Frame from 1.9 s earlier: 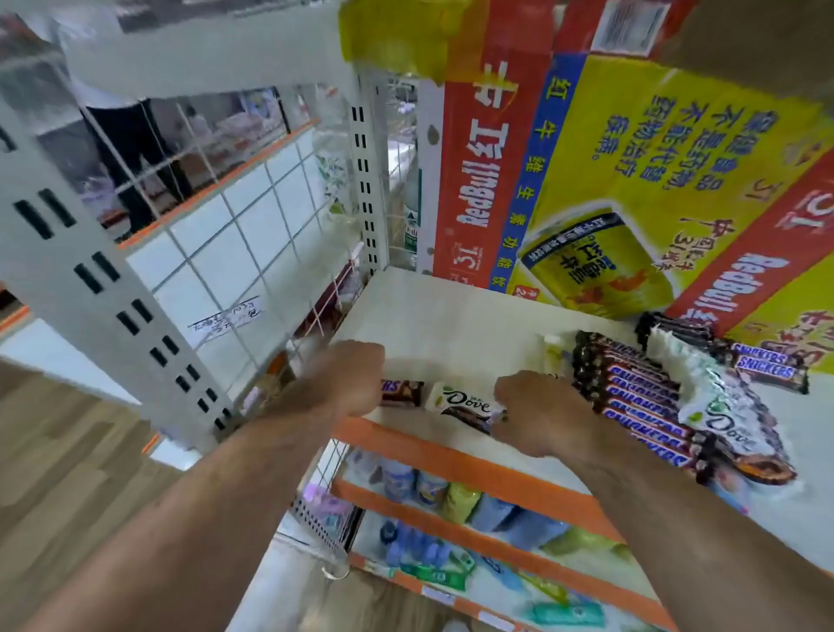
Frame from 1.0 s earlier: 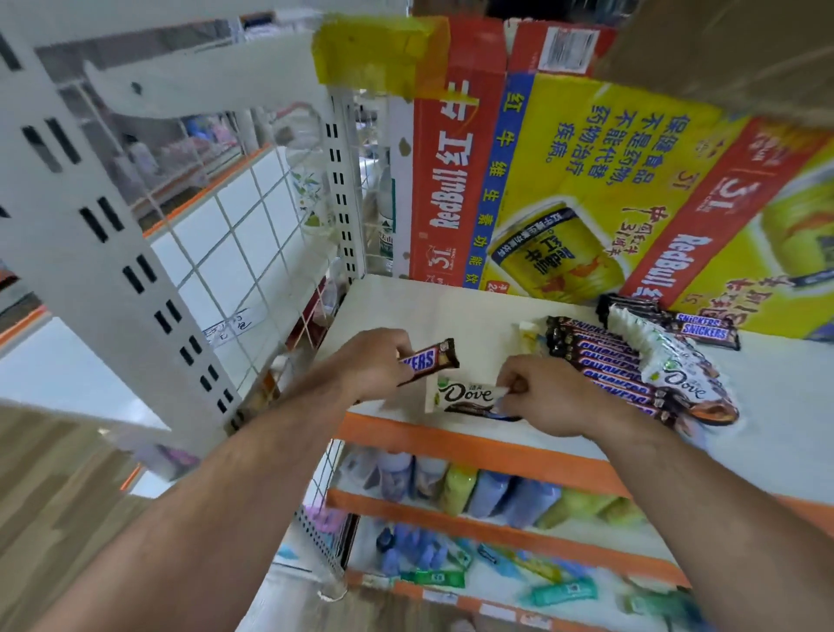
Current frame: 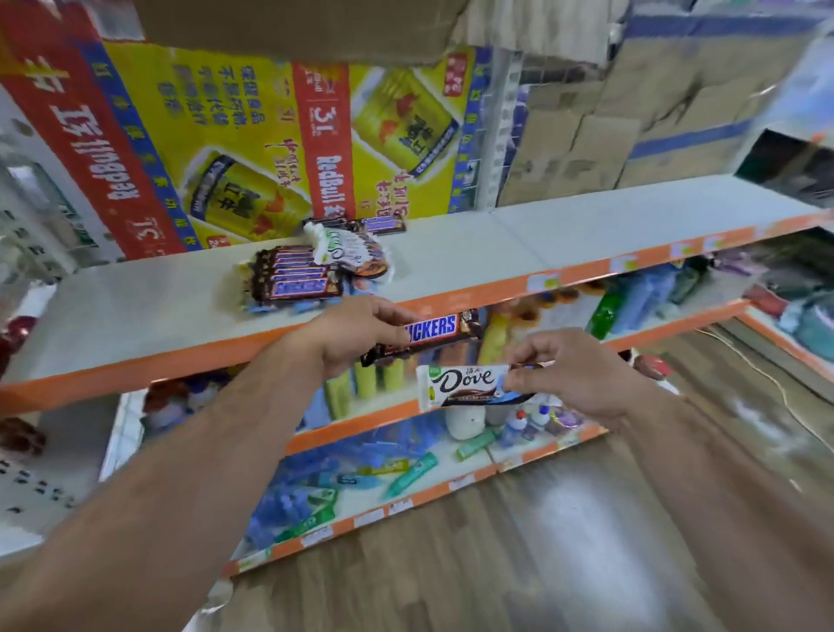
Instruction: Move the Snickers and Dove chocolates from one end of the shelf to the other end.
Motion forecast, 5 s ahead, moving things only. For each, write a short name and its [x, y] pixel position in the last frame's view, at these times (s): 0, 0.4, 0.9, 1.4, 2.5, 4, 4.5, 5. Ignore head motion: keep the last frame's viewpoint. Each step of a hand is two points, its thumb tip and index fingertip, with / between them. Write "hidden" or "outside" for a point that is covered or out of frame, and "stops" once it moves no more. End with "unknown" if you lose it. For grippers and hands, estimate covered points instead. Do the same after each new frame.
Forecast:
Snickers bar in brown wrapper: [422, 335] [590, 320] [688, 253] [765, 220] [718, 171] [694, 187] [675, 189] [679, 184]
white and blue Dove bar: [473, 386] [624, 380] [712, 299] [781, 259] [738, 196] [701, 186] stops
left hand: [408, 344]/[423, 329] [577, 331]/[583, 314] [671, 253]/[684, 243] [751, 219]/[763, 211] [711, 173]/[720, 165] [689, 185]/[695, 181] [675, 189]/[667, 184] [681, 189]/[667, 175]
right hand: [500, 383]/[508, 375] [667, 378]/[674, 372] [744, 292]/[750, 287] [816, 251]/[820, 248] [764, 184]/[765, 183] [726, 183]/[718, 175] [726, 195]/[717, 190] [728, 200]/[722, 198]

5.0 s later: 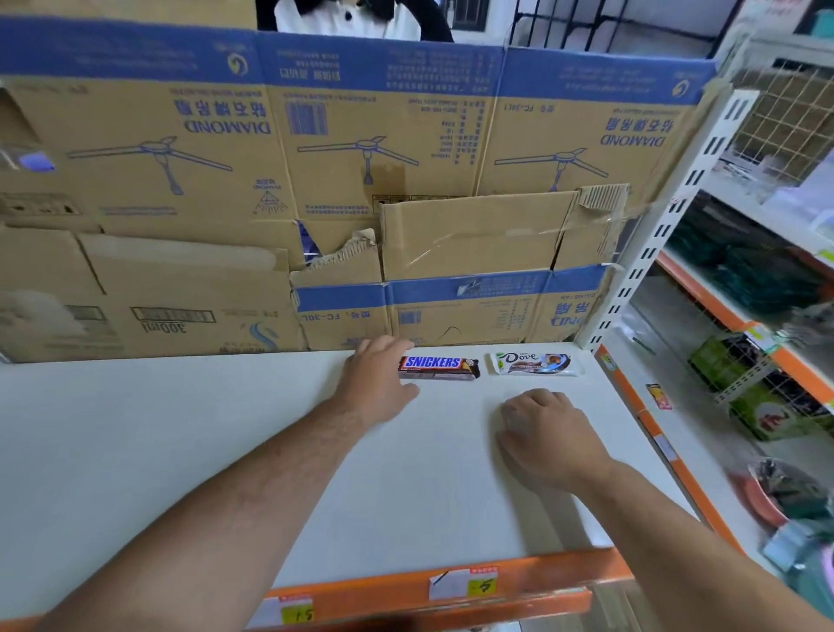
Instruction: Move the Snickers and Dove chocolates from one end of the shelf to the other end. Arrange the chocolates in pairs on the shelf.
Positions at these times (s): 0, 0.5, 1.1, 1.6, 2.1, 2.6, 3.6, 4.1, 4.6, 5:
Snickers bar in brown wrapper: hidden hidden hidden outside outside outside outside outside [76, 517] [321, 408]
white and brown Dove bar: hidden hidden hidden hidden outside outside outside outside [39, 618] [320, 473]
left hand: [419, 384]/[412, 344] [385, 475]/[361, 420] outside outside outside outside outside outside [84, 503]/[100, 499] [324, 403]/[335, 400]
right hand: [502, 435]/[506, 421] [454, 507]/[449, 450] outside/[90, 569] outside outside outside outside outside [100, 630]/[113, 607] [352, 490]/[358, 477]

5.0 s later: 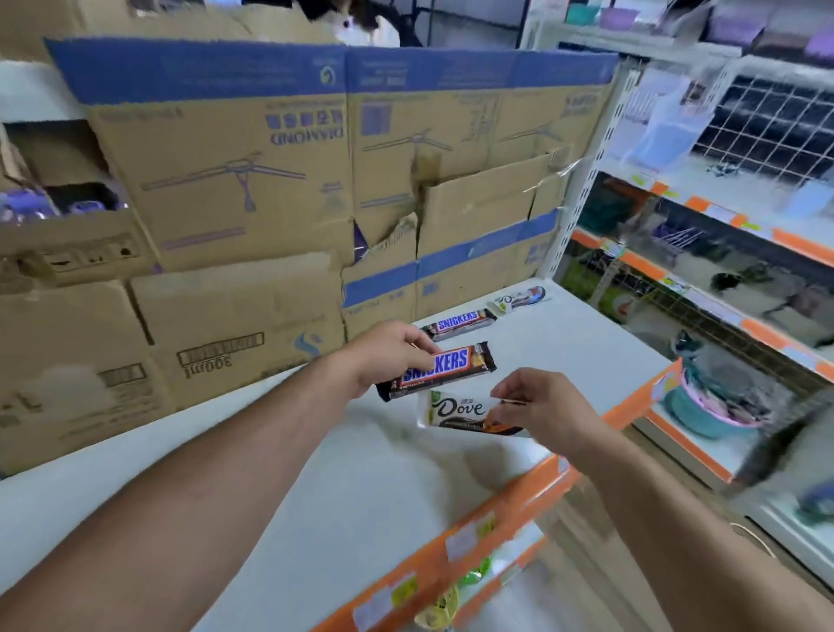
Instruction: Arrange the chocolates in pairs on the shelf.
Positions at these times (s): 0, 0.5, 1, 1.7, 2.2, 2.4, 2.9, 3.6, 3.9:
Snickers bar in brown wrapper: [437, 369] [483, 327] [514, 338] [504, 342] [471, 347] [469, 329] stops
white and brown Dove bar: [470, 412] [530, 345] [532, 304] stops
left hand: [434, 366]/[440, 360] [479, 326]/[487, 318] [508, 336]/[514, 330] [500, 340]/[505, 333] [466, 344]/[473, 338] [462, 325]/[467, 319] [466, 327]/[461, 307] [475, 366]/[451, 340] [471, 405]/[431, 381]
right hand: [493, 416]/[497, 404] [548, 352]/[548, 340] [545, 294]/[538, 292] [543, 294]/[535, 286] [532, 355]/[521, 334] [531, 355]/[521, 334] [533, 354]/[521, 333] [535, 358]/[527, 343] [535, 377]/[526, 373]

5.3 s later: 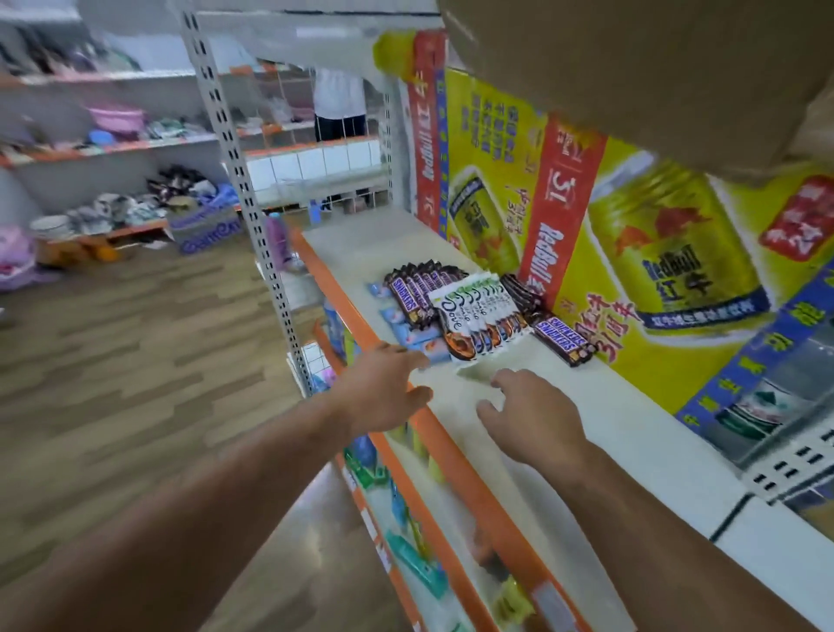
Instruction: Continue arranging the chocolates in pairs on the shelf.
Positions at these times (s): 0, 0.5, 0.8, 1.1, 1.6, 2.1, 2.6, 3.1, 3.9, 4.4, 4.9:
Snickers bar in brown wrapper: [408, 298] [408, 298] [407, 301] [401, 302] [460, 336] [577, 574] outside hidden hidden hidden hidden
white and brown Dove bar: [455, 328] [455, 328] [461, 328] [462, 334] [508, 410] outside outside hidden hidden hidden hidden
left hand: [429, 389]/[425, 356] [397, 310]/[414, 295] [393, 302]/[415, 288] [396, 301]/[402, 289] [458, 334]/[468, 331] [574, 570]/[590, 576] outside unknown
right hand: [479, 394]/[489, 375] [448, 332]/[467, 326] [449, 336]/[467, 324] [447, 339]/[457, 338] [501, 410]/[503, 418] outside unknown

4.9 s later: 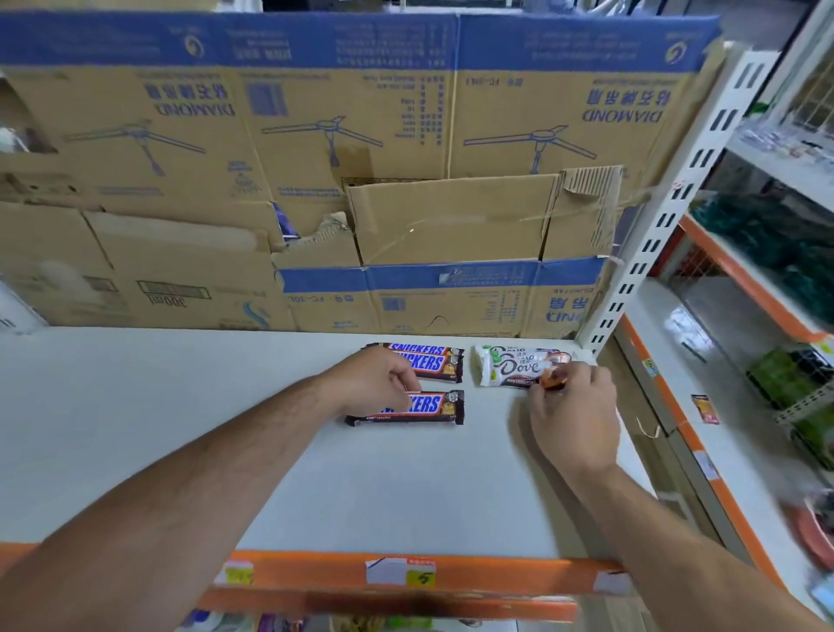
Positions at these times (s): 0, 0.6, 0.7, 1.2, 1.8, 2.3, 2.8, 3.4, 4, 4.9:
Snickers bar in brown wrapper: [405, 407] [416, 379] [414, 377] [416, 371] stops
left hand: [408, 403]/[420, 395] [410, 379]/[417, 357] [407, 381]/[414, 359] [410, 372]/[417, 353] [342, 447]/[329, 414] [117, 497]/[117, 454] outside outside outside outside
right hand: [539, 388]/[562, 379] [462, 438]/[481, 418] [462, 437]/[480, 416] [464, 438]/[481, 420] [462, 442]/[478, 443] [188, 523]/[217, 491] outside outside outside outside

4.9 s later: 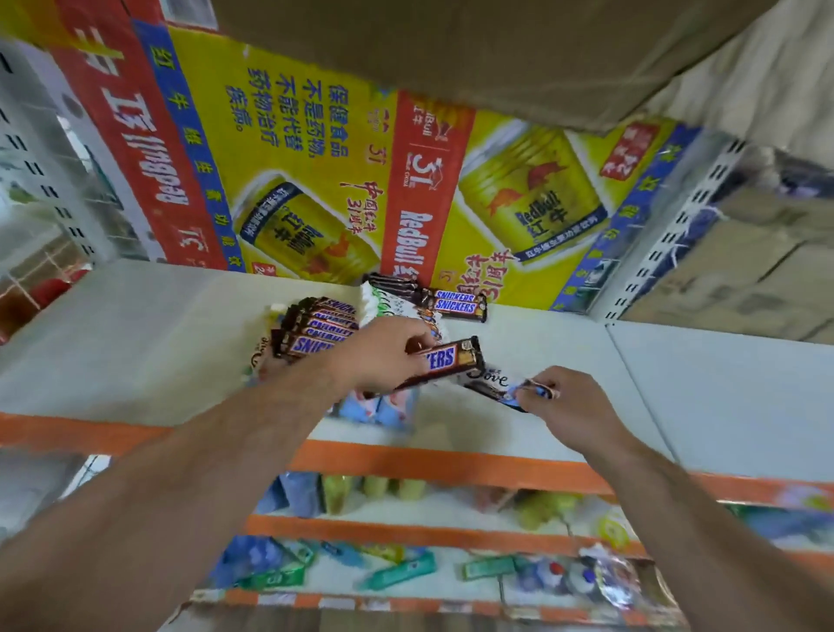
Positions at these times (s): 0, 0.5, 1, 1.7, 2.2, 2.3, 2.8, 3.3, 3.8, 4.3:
Snickers bar in brown wrapper: [427, 364] [660, 440] outside outside outside outside outside outside outside outside
white and blue Dove bar: [502, 387] [730, 509] outside outside outside outside outside outside outside outside
left hand: [428, 359]/[431, 352] [653, 432]/[657, 431] outside outside outside outside outside outside outside outside
right hand: [516, 393]/[527, 399] [744, 502]/[750, 514] outside outside outside outside outside outside outside outside

